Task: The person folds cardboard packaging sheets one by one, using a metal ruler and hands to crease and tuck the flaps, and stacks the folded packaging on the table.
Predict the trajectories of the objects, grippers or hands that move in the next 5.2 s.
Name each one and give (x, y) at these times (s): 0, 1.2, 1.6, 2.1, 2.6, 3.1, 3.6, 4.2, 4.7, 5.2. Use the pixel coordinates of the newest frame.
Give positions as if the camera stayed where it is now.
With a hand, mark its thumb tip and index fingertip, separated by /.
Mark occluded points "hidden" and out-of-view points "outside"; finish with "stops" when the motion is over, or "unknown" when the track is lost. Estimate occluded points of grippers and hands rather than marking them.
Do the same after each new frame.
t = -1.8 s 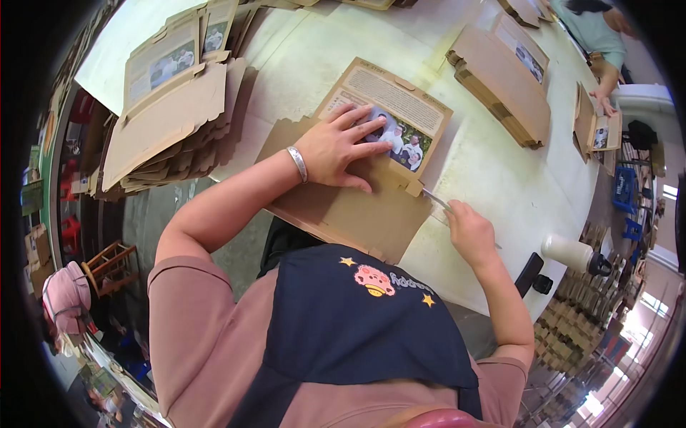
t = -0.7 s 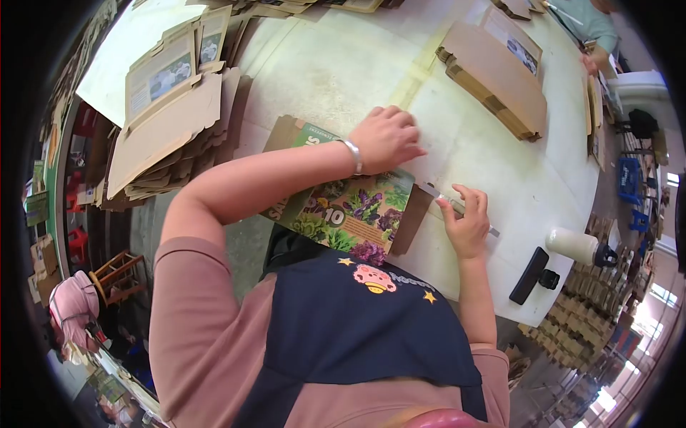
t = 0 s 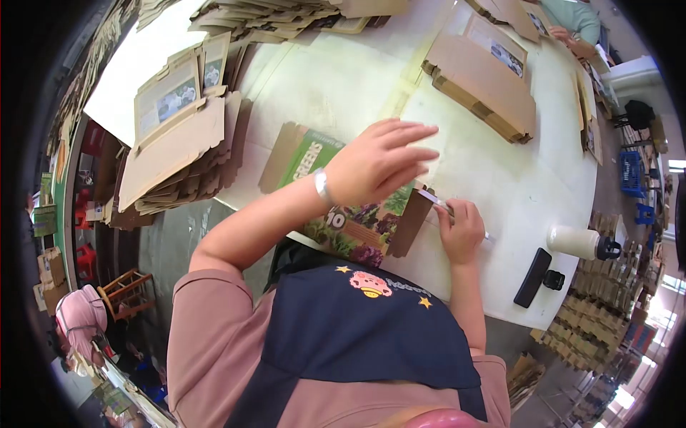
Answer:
long metal ruler: (428, 196) (434, 167) (431, 169) (429, 179) (441, 189) (463, 187) (468, 159) (443, 238) (418, 228) (414, 228)
printed cardboard packaging sheet: (345, 198) (158, 142) (172, 137) (173, 125) stops
printed cardboard packaging sheet: (486, 67) (486, 67) (486, 67) (486, 67) (486, 67) (439, 82) (359, 142) (361, 144) (361, 145) (359, 139)
left hand: (420, 173)/(434, 153) (173, 162)/(176, 172) (199, 163)/(183, 110) (270, 104)/(275, 58) (460, 111)/(479, 89) (382, 136)/(422, 125) (353, 192)/(363, 161) (370, 184)/(381, 151) (369, 184)/(379, 152) (382, 211)/(375, 168)
right hand: (436, 206)/(448, 203) (463, 200)/(462, 204) (460, 200)/(461, 203) (459, 200)/(461, 207) (458, 200)/(461, 208) (471, 197)/(472, 203) (486, 209)/(488, 207) (493, 256)/(500, 255) (440, 234)/(450, 229) (437, 234)/(443, 237)

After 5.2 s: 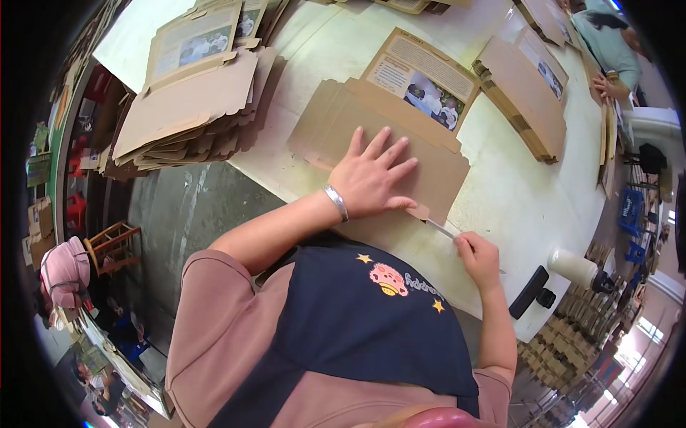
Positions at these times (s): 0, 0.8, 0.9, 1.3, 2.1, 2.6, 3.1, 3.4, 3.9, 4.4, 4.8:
long metal ruler: (435, 226) (494, 246) (495, 248) (474, 226) (463, 187) (455, 196) (452, 197) (454, 203) (452, 195) (450, 196) (463, 192)
printed cardboard packaging sheet: (394, 123) (390, 154) (392, 158) (388, 163) (391, 157) (390, 163) (387, 163) (392, 167) (376, 194) (372, 187) (407, 172)
left hand: (412, 205)/(411, 159) (392, 230)/(403, 191) (403, 204)/(410, 154) (380, 183)/(403, 124) (384, 179)/(402, 122) (384, 184)/(407, 130) (394, 163)/(408, 125) (353, 43)/(372, 54) (401, 145)/(380, 144) (446, 156)/(456, 122) (438, 181)/(465, 160)
right hand: (458, 237)/(461, 240) (524, 279)/(528, 278) (525, 281)/(530, 279) (512, 266)/(516, 264) (501, 212)/(504, 213) (472, 205)/(478, 218) (464, 216)/(470, 211) (465, 212)/(469, 207) (460, 206)/(472, 200) (457, 208)/(470, 203) (472, 206)/(478, 209)

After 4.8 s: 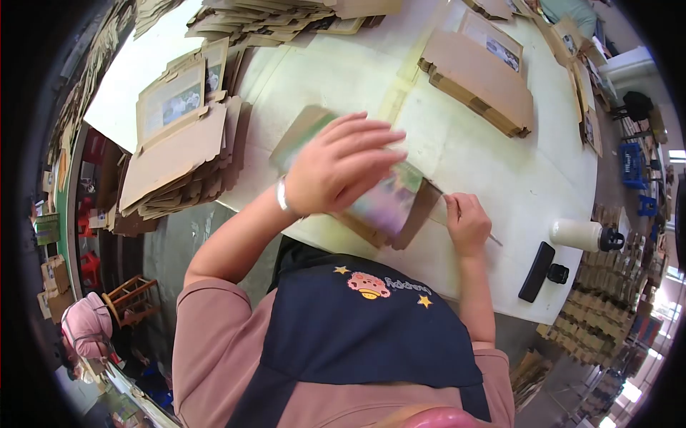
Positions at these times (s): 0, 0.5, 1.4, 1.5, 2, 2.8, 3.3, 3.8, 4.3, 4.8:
long metal ruler: (434, 186) (406, 145) (418, 157) (419, 158) (422, 173) (427, 170) (459, 152) (479, 224) (430, 216) (420, 216)
printed cardboard packaging sheet: (359, 177) (265, 94) (176, 138) (176, 134) (171, 129) stops
printed cardboard packaging sheet: (482, 71) (482, 71) (482, 71) (482, 71) (482, 71) (471, 54) (353, 132) (356, 135) (355, 135) (353, 140)
left hand: (381, 176)/(399, 149) (290, 151)/(300, 125) (193, 144)/(176, 121) (193, 141)/(176, 117) (377, 120)/(394, 87) (438, 77)/(463, 67) (325, 213)/(331, 198) (356, 173)/(370, 147) (363, 170)/(372, 143) (375, 197)/(368, 163)
right hand: (446, 197)/(453, 199) (447, 185)/(450, 190) (445, 181)/(448, 185) (446, 179)/(448, 183) (444, 185)/(448, 189) (447, 184)/(450, 187) (471, 178)/(473, 175) (510, 236)/(515, 240) (462, 219)/(467, 219) (441, 221)/(447, 215)

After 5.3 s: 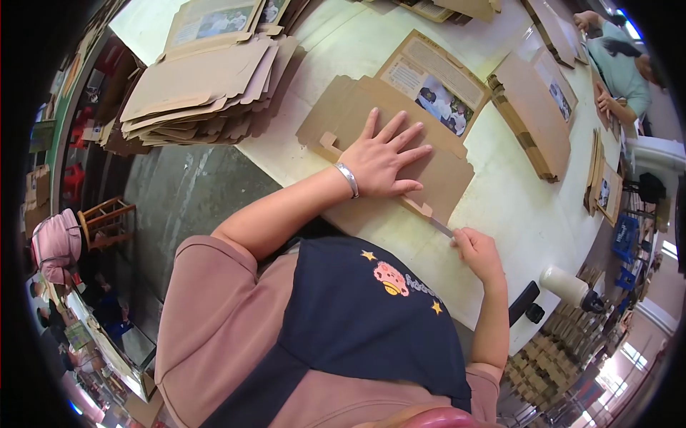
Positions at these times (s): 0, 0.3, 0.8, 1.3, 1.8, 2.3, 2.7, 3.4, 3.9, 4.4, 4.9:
long metal ruler: (439, 226) (483, 251) (477, 234) (461, 213) (456, 212) (456, 212) (454, 213) (452, 204) (451, 203) (475, 206) (457, 165)
printed cardboard packaging sheet: (399, 128) (400, 136) (396, 165) (400, 165) (396, 170) (392, 167) (396, 168) (376, 188) (373, 190) (448, 126) (418, 77)
left hand: (418, 187)/(426, 144) (408, 206)/(416, 164) (390, 182)/(414, 130) (389, 182)/(418, 131) (388, 185)/(417, 134) (394, 174)/(419, 134) (359, 43)/(378, 62) (456, 171)/(456, 153) (450, 172)/(471, 151) (397, 239)/(453, 217) (340, 153)/(386, 138)
right hand: (458, 232)/(456, 247) (513, 275)/(514, 272) (508, 278)/(513, 273) (493, 250)/(496, 251) (470, 226)/(474, 237) (462, 230)/(469, 223) (465, 223)/(466, 223) (460, 218)/(470, 215) (459, 220)/(471, 217) (481, 225)/(471, 230) (460, 200)/(452, 200)

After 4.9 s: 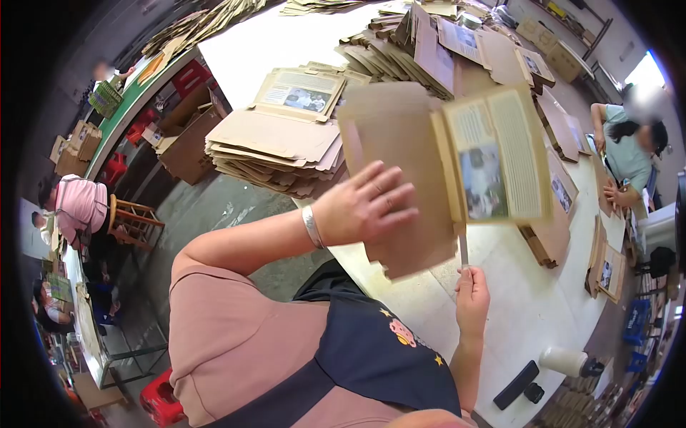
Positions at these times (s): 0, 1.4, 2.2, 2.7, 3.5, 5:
long metal ruler: (464, 244) (478, 254) (480, 256) (484, 288) (486, 333) (449, 304)
printed cardboard packaging sheet: (439, 171) (298, 117) stops
printed cardboard packaging sheet: (555, 212) (555, 212) (556, 204) (536, 215) (442, 222) (431, 216)
left hand: (382, 218)/(415, 212) (321, 129)/(314, 108) (513, 214)/(521, 211) (446, 221)/(469, 219) (426, 251)/(445, 235) (437, 280)/(447, 243)
right hand: (465, 271)/(459, 273) (486, 279)/(489, 279) (487, 280)/(491, 280) (502, 283)/(504, 282) (511, 354)/(517, 359) (464, 307)/(460, 320)

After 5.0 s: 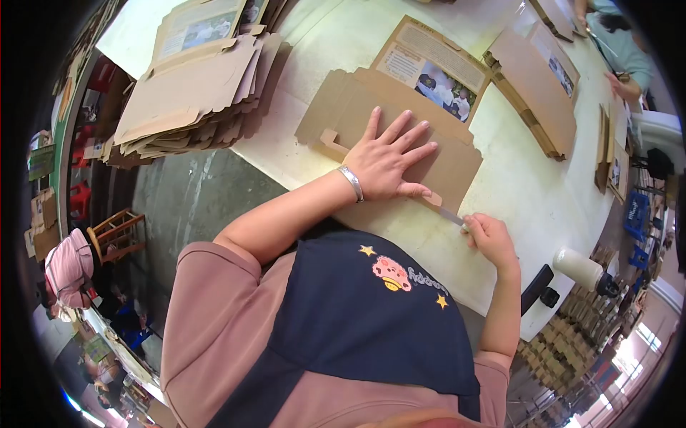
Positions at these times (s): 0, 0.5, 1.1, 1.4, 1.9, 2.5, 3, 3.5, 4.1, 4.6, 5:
long metal ruler: (448, 215) (501, 252) (490, 216) (480, 210) (466, 192) (468, 195) (461, 200) (458, 194) (455, 192) (485, 194) (474, 156)
printed cardboard packaging sheet: (402, 120) (405, 148) (402, 152) (406, 155) (408, 155) (404, 157) (401, 158) (381, 186) (382, 186) (465, 131) (258, 8)
left hand: (428, 196)/(432, 143) (405, 230)/(412, 184) (388, 182)/(407, 132) (393, 172)/(418, 118) (399, 174)/(421, 121) (397, 170)/(421, 122) (341, 33)/(378, 58) (430, 150)/(409, 141) (460, 147)/(467, 123) (401, 216)/(438, 201) (275, 66)/(296, 41)
right hand: (467, 218)/(465, 233) (533, 286)/(535, 283) (522, 261)/(527, 257) (518, 257)/(521, 255) (474, 202)/(479, 203) (475, 216)/(478, 211) (473, 213)/(475, 209) (469, 209)/(478, 203) (467, 209)/(475, 204) (497, 211)/(489, 213) (496, 206)/(491, 206)

